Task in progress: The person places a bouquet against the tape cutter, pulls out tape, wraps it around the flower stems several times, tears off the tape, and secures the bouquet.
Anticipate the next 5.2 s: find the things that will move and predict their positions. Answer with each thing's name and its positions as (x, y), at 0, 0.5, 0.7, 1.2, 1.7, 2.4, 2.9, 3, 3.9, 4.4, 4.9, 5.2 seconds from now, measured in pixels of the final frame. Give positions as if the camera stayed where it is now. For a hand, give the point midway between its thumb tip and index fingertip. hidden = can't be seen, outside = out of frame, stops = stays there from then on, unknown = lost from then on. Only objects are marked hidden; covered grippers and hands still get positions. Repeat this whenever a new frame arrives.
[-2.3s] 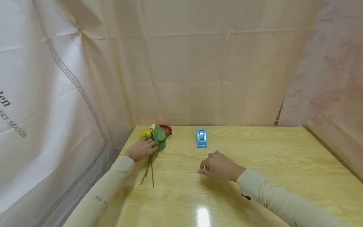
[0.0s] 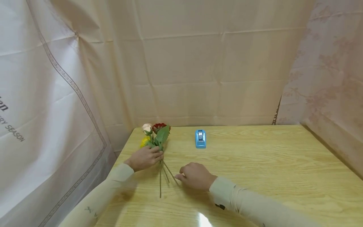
bouquet of artificial flowers: (157, 144) (151, 148) (150, 149) (149, 148) (147, 150) (144, 159) (145, 161) (146, 162) (151, 169) (154, 171) (162, 172) (164, 173)
left hand: (160, 158) (162, 159) (162, 160) (163, 161) (163, 162) (164, 166) (167, 166) (167, 166) (177, 175) (180, 175) (188, 177) (191, 178)
right hand: (179, 177) (173, 181) (178, 180) (178, 180) (183, 179) (187, 178) (191, 176) (192, 176) (200, 177) (203, 178) (211, 179) (215, 180)

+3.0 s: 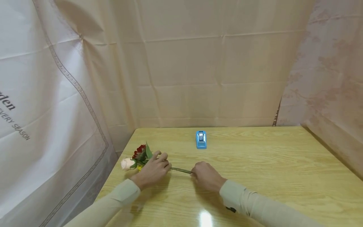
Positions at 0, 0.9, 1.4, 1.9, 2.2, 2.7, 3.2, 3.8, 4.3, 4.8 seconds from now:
bouquet of artificial flowers: (147, 161) (152, 169) (155, 170) (163, 171) (165, 172) (170, 173) stops
left hand: (168, 166) (177, 175) (180, 175) (188, 177) (191, 178) (196, 179) (197, 180) (198, 179) (200, 180) (203, 177)
right hand: (193, 176) (200, 176) (204, 178) (211, 179) (215, 180) (220, 183) (220, 184) (218, 183) (218, 183) (216, 182)

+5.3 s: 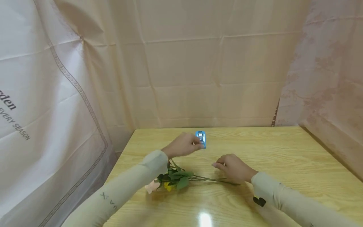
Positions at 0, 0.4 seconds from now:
left hand: (204, 148) (197, 140)
right hand: (214, 166) (211, 149)

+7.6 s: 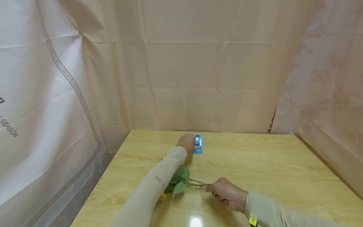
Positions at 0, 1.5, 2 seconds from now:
left hand: (196, 148) (194, 172) (196, 190)

